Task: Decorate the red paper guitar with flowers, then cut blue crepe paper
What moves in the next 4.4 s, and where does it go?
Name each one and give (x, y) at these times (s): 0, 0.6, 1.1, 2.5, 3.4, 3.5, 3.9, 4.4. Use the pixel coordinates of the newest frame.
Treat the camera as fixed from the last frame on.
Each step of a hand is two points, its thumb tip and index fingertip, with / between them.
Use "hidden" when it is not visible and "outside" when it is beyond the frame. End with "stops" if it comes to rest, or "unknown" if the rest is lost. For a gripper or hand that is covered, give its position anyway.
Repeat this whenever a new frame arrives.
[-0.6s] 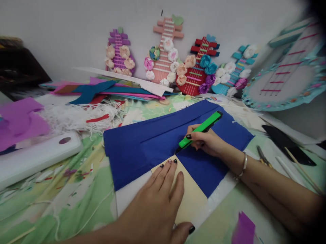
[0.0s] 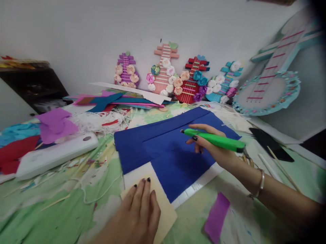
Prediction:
green utility knife: (214, 140) (215, 180) (214, 179) (215, 178) (217, 184) (217, 185) (216, 180) (215, 178)
cream card template: (154, 207) (137, 221) stops
left hand: (154, 229)/(155, 196) (174, 193)/(179, 180) (176, 177)/(178, 176) (188, 180)/(188, 176) (187, 190)/(193, 183) (187, 192)/(194, 183) (185, 200)/(191, 184) (186, 204)/(192, 184)
right hand: (193, 137)/(190, 129) (203, 180)/(197, 174) (202, 179)/(198, 174) (207, 172)/(199, 171) (203, 182)/(196, 176) (203, 181)/(196, 174) (202, 174)/(196, 171) (202, 172)/(196, 171)

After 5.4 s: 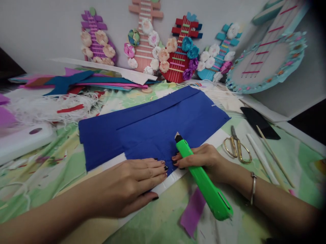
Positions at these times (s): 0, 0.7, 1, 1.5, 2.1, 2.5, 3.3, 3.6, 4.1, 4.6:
green utility knife: (202, 178) (197, 167) (191, 161) (191, 159) (191, 158) (190, 159) (184, 156) (184, 156) (174, 156) (175, 154)
left hand: (156, 193)/(170, 178) (153, 194)/(165, 170) (151, 185)/(160, 165) (148, 181)/(160, 165) (145, 182)/(161, 166) (145, 181)/(160, 160) (144, 173)/(158, 163) (143, 170)/(156, 161) (145, 169)/(156, 155) (141, 165)/(155, 157)
right hand: (185, 173)/(178, 169) (185, 163)/(176, 155) (184, 158)/(172, 150) (184, 156)/(172, 149) (184, 155)/(172, 148) (185, 157)/(172, 149) (183, 163)/(167, 148) (183, 163)/(167, 150) (175, 163)/(158, 147) (173, 163)/(158, 145)

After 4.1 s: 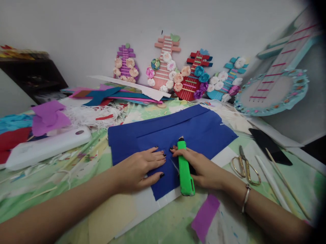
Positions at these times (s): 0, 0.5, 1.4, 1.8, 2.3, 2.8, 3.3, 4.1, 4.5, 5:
green utility knife: (185, 167) (186, 166) (183, 164) (185, 165) (190, 161) stops
large blue crepe paper sheet: (170, 135) (170, 134) (170, 132) (170, 133) (174, 132) (175, 131) stops
left hand: (161, 175)/(169, 164) (158, 171)/(169, 166) (158, 166)/(167, 159) (164, 198)/(170, 174) (148, 143)/(157, 134) (145, 135)/(151, 127) (148, 133)/(156, 124) (151, 145)/(156, 135) (151, 145)/(154, 134) (147, 137)/(136, 118)
right hand: (185, 174)/(172, 157) (184, 173)/(171, 156) (183, 171)/(169, 155) (186, 171)/(172, 154) (188, 166)/(179, 148) (187, 167)/(177, 150) stops

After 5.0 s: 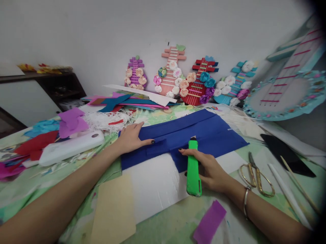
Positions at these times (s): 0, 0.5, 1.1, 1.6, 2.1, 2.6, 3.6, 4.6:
green utility knife: (194, 167) (188, 170) (187, 169) (191, 161) (193, 162) (193, 163) (189, 183) (189, 184)
small blue crepe paper piece: (158, 147) (158, 147) (158, 147) (158, 147) (158, 147) (148, 138) stops
left hand: (153, 141)/(143, 123) (150, 140)/(143, 127) (150, 133)/(149, 129) (143, 126)/(141, 124) (151, 132)/(147, 128) (148, 134)/(144, 133) (145, 130)/(142, 130) (143, 131)/(140, 131)
right hand: (192, 173)/(181, 155) (190, 176)/(178, 158) (190, 177)/(177, 159) (195, 168)/(184, 151) (195, 168)/(185, 152) (194, 168)/(185, 152) (191, 183)/(177, 168) (192, 184)/(177, 169)

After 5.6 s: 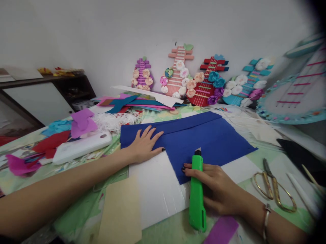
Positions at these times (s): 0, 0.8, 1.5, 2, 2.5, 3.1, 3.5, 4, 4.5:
green utility knife: (197, 190) (208, 177) (209, 175) stops
large blue crepe paper sheet: (186, 140) (186, 140) (186, 140) (186, 140) (182, 139) (182, 138) (181, 138) stops
gold-handled scissors: (271, 184) (271, 184) (267, 181) (270, 183) (235, 176) (176, 165) (171, 160) stops
left hand: (164, 148)/(163, 132) (161, 141)/(159, 131) (156, 136)/(152, 130) (155, 133)/(151, 131) (154, 132)/(153, 127) stops
right hand: (202, 193)/(184, 175) (213, 178)/(197, 164) (270, 189)/(268, 185) (263, 182)/(270, 183) unknown

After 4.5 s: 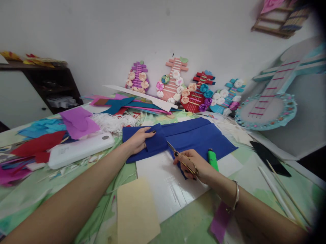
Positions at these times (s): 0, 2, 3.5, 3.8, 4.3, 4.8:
green utility knife: (214, 163) (214, 163) (241, 172) (242, 170) (256, 161) (210, 141)
cream card template: (137, 209) (137, 209) (187, 148) (185, 153) stops
large blue crepe paper sheet: (181, 140) (203, 140) stops
gold-handled scissors: (183, 160) (253, 186) hidden hidden (267, 202) (267, 202)
small blue crepe paper piece: (156, 139) (146, 119) hidden hidden hidden hidden
left hand: (157, 134)/(158, 129) (153, 123)/(153, 120) (179, 135)/(175, 139) (183, 144)/(182, 140) (195, 180)/(196, 163) (205, 201)/(202, 176)
right hand: (173, 151)/(176, 164) (253, 191)/(253, 187) (233, 168)/(224, 155) (235, 170)/(221, 154) (240, 162)/(230, 150) (199, 148)/(198, 141)

